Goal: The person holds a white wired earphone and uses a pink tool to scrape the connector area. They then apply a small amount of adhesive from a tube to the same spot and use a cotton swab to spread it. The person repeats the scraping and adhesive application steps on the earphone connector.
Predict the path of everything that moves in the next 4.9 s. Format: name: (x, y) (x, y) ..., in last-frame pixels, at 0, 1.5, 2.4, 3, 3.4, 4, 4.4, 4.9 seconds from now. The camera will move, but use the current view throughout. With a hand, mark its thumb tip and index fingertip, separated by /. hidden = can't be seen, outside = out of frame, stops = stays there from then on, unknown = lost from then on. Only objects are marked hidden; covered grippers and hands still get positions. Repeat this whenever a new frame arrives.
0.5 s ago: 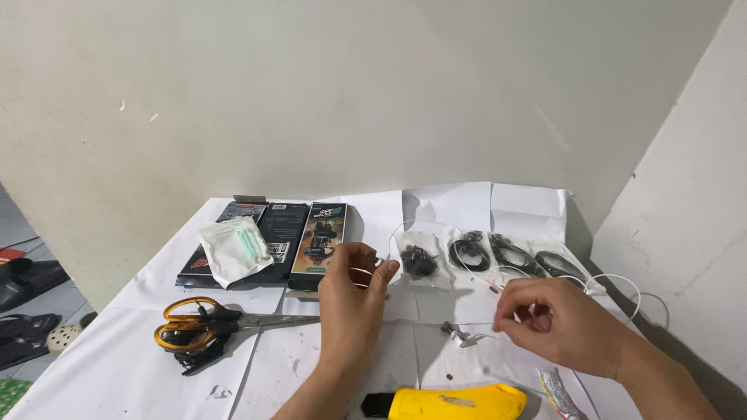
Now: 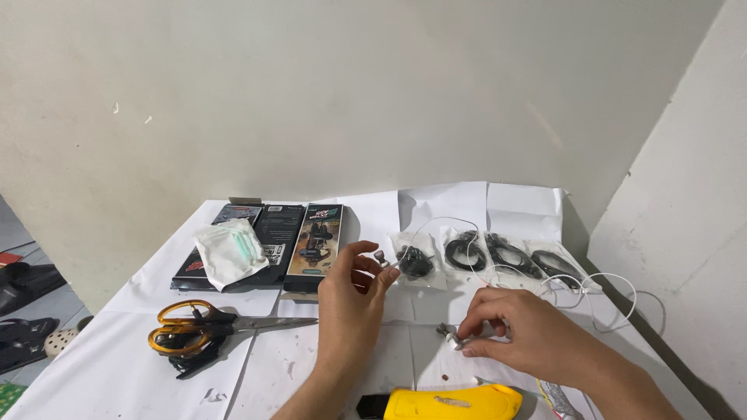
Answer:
white wired earphone: (386, 262) (436, 303) (425, 291) (422, 287) (419, 282) (418, 282) (419, 283) (426, 290)
pink pen-shaped tool: hidden hidden hidden hidden (533, 315) (540, 284) (544, 266) (457, 290)
small gray ear tip: (379, 255) (444, 306) (465, 303) (463, 308) (463, 308) (463, 308) (463, 308) hidden
left hand: (395, 269)/(381, 252) (435, 309)/(448, 305) (432, 297)/(430, 285) (429, 294)/(425, 283) (428, 290)/(424, 280) (426, 288)/(424, 282) (426, 290)/(423, 280) (425, 296)/(430, 284)
right hand: (461, 352)/(460, 346) (453, 302)/(456, 311) (470, 302)/(463, 298) (488, 298)/(489, 291) (528, 298)/(532, 298) (535, 296)/(519, 276) (523, 275)/(533, 259) (456, 301)/(456, 282)

